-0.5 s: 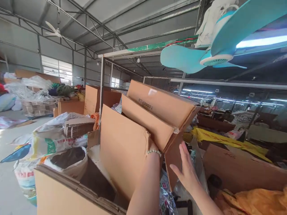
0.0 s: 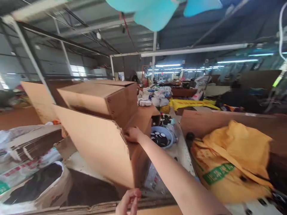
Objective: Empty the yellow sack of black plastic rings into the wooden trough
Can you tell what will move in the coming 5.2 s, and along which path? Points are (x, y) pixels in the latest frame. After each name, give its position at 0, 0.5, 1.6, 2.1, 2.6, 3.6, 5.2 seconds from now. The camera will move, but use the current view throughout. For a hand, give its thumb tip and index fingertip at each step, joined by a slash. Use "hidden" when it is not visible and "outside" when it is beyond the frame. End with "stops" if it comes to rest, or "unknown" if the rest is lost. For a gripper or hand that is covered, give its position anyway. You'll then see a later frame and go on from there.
large brown cardboard box: (112, 113) (114, 141) stops
yellow woven sack: (233, 160) (233, 160) (233, 160) (233, 160) (233, 160) (233, 160) (248, 159)
right hand: (122, 138)/(124, 135) outside outside outside outside (264, 182)/(269, 174) (252, 176)/(246, 176)

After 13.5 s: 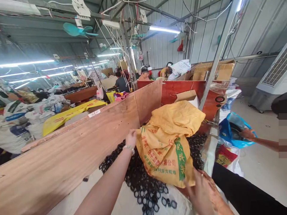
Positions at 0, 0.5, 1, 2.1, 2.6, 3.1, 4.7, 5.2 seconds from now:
yellow woven sack: (170, 142) (167, 130) (167, 112) (157, 106) stops
pile of black plastic rings: (141, 176) (141, 176) (141, 176) (143, 164) (130, 186) (134, 183) (132, 191) (131, 184)
left hand: (138, 132)/(138, 133) (140, 124)/(140, 127) (144, 113)/(141, 106) unknown
right hand: (182, 177)/(188, 169) (187, 143)/(188, 149) (183, 116)/(185, 106) (143, 126)/(143, 124) (127, 152)/(125, 151) (143, 143)/(141, 142) (145, 162)/(144, 156) (134, 147)/(135, 147)

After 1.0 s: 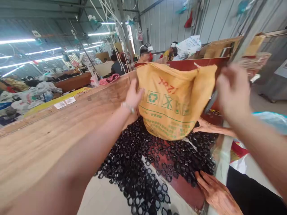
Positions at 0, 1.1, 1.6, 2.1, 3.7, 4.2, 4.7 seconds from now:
yellow woven sack: (173, 102) (159, 93) stops
pile of black plastic rings: (137, 167) (141, 159) (125, 184) (130, 181) (126, 192) (125, 186) (119, 197)
right hand: (202, 107)/(206, 90) (141, 117)/(142, 115) (120, 150)/(118, 147) (140, 139)/(138, 137) (142, 163)/(142, 155) (129, 143)/(131, 143) (114, 160)/(114, 158)

